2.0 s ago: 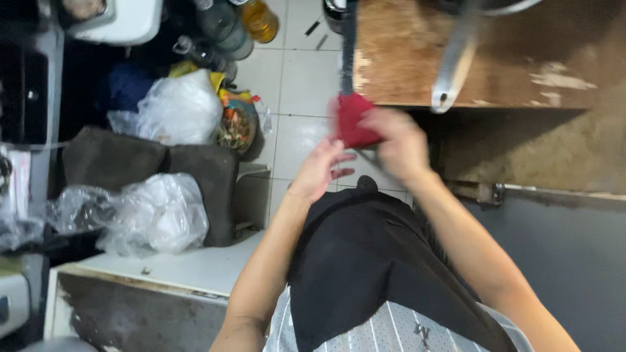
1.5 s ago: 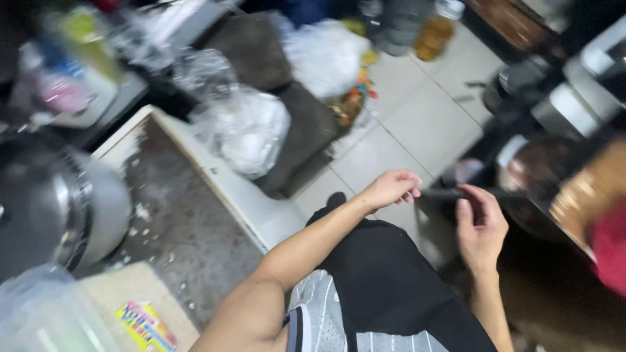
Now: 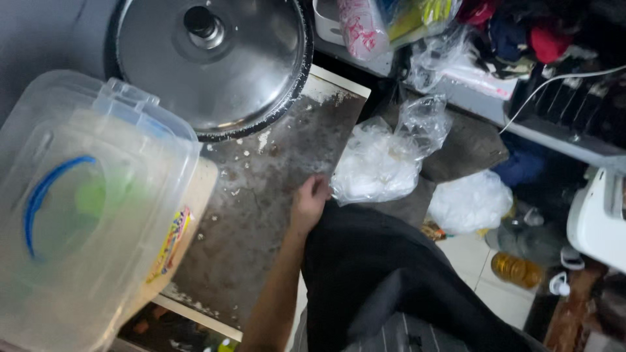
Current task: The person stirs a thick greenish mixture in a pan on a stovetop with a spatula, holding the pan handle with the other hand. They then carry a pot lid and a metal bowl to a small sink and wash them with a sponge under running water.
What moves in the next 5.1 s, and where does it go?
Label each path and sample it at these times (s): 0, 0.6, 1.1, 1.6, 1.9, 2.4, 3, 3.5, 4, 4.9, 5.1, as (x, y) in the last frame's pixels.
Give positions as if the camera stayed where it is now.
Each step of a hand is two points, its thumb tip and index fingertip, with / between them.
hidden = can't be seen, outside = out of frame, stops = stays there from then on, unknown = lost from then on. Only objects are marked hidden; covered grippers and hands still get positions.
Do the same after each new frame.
rectangular steel tray: hidden hidden outside outside outside (358, 0) (345, 164) (267, 239) (268, 242) (261, 237) (259, 237)
crumpled clear plastic bag with red print: hidden hidden hidden hidden outside outside (360, 160) (269, 244) (188, 290) stops
bunch of black sauce packets: hidden hidden hidden hidden hidden hidden (388, 126) (294, 210) (286, 220) (285, 220) (281, 214)
left hand: (326, 184)/(327, 180) (361, 148)/(362, 144) outside outside outside (364, 43)/(362, 36) (320, 238)/(327, 230) (284, 256)/(262, 231) (159, 300)/(141, 284) (245, 261)/(228, 252) (273, 214)/(263, 209)

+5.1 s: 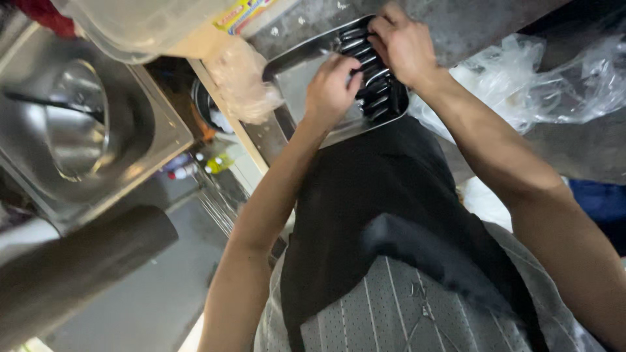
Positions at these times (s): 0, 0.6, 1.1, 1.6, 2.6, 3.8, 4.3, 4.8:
rectangular steel tray: (335, 83) (335, 83) (335, 83) (335, 83) (336, 84) (399, 52) (425, 37) (470, 2)
crumpled clear plastic bag with red print: (242, 78) (242, 78) (242, 78) (242, 78) (242, 78) (231, 78) (379, 39) outside
bunch of black sauce packets: (374, 73) (375, 67) (372, 69) (371, 68) (374, 71) (435, 40) (466, 18) hidden
left hand: (367, 66)/(363, 51) (368, 43)/(360, 24) (358, 79)/(357, 59) (367, 62)/(357, 46) (381, 109)/(380, 93) (275, 90)/(248, 70) (400, 52)/(403, 38) (363, 55)/(347, 38)
right hand: (369, 37)/(371, 26) (372, 86)/(370, 71) (389, 110)/(387, 91) (399, 99)/(389, 92) (407, 84)/(414, 82) (465, 53)/(462, 48) (498, 43)/(490, 39) (535, 32)/(560, 5)

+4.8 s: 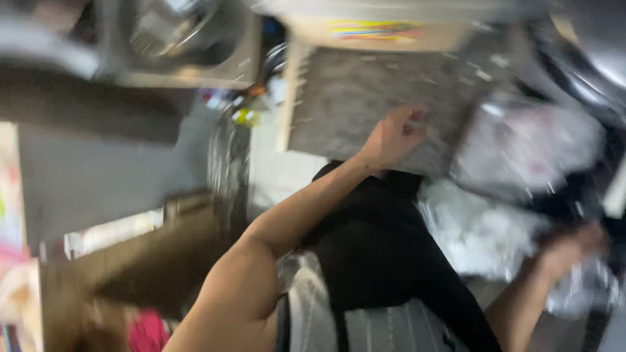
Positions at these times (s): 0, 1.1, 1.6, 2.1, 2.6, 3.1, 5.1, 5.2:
black basting brush: outside outside outside outside outside outside (204, 31) (203, 30)
right hand: (558, 215)/(590, 210) outside outside (222, 45)/(228, 48) outside outside (183, 21)/(187, 22) (180, 19)/(186, 23)

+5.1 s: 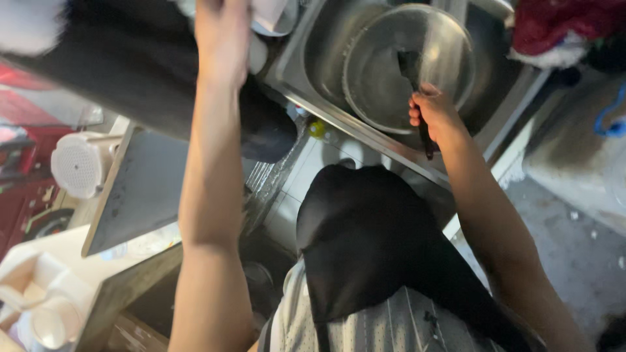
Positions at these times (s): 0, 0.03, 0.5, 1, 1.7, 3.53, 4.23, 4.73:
black basting brush: (418, 100) (421, 99) (437, 121) (452, 89) (410, 63) (482, 37) (456, 41) (426, 58)
pink sponge: (266, 12) (277, 19) (458, 59) (372, 8) (406, 51) (415, 79) (381, 31) (376, 28)
left hand: outside outside (429, 9)/(466, 7) outside (389, 10)/(412, 18) (427, 82)/(420, 52) (414, 44)/outside outside
right hand: (400, 77)/(404, 81) (401, 75)/(406, 83) (418, 90)/(418, 81) (425, 84)/(424, 72) (400, 59)/(388, 78) outside/(518, 3) (455, 5)/outside (391, 18)/(377, 52)

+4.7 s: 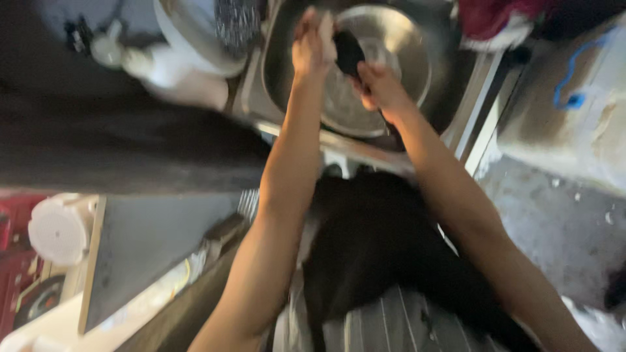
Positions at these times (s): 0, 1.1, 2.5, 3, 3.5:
black basting brush: (367, 86) (435, 54) (407, 70) (401, 67) (395, 63)
right hand: (335, 33)/(329, 67) (439, 16)/outside (383, 55)/(383, 47) unknown

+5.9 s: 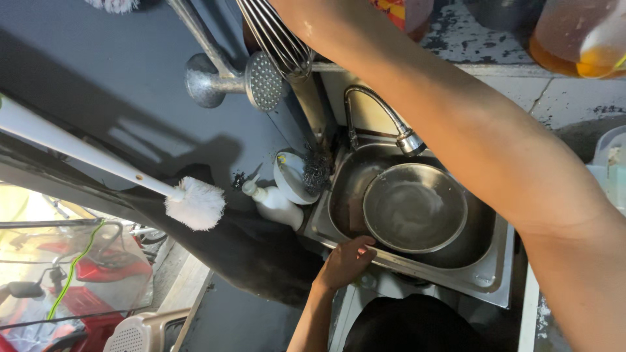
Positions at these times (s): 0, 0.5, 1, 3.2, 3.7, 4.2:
round steel bowl: (415, 208) (415, 208) (415, 208) (427, 230) (423, 222) (421, 217)
left hand: (374, 252)/(372, 240) (372, 254)/(371, 244) (375, 258)/(374, 247) (446, 251)/(445, 236) (433, 231)/(427, 215) (453, 234)/(453, 226)

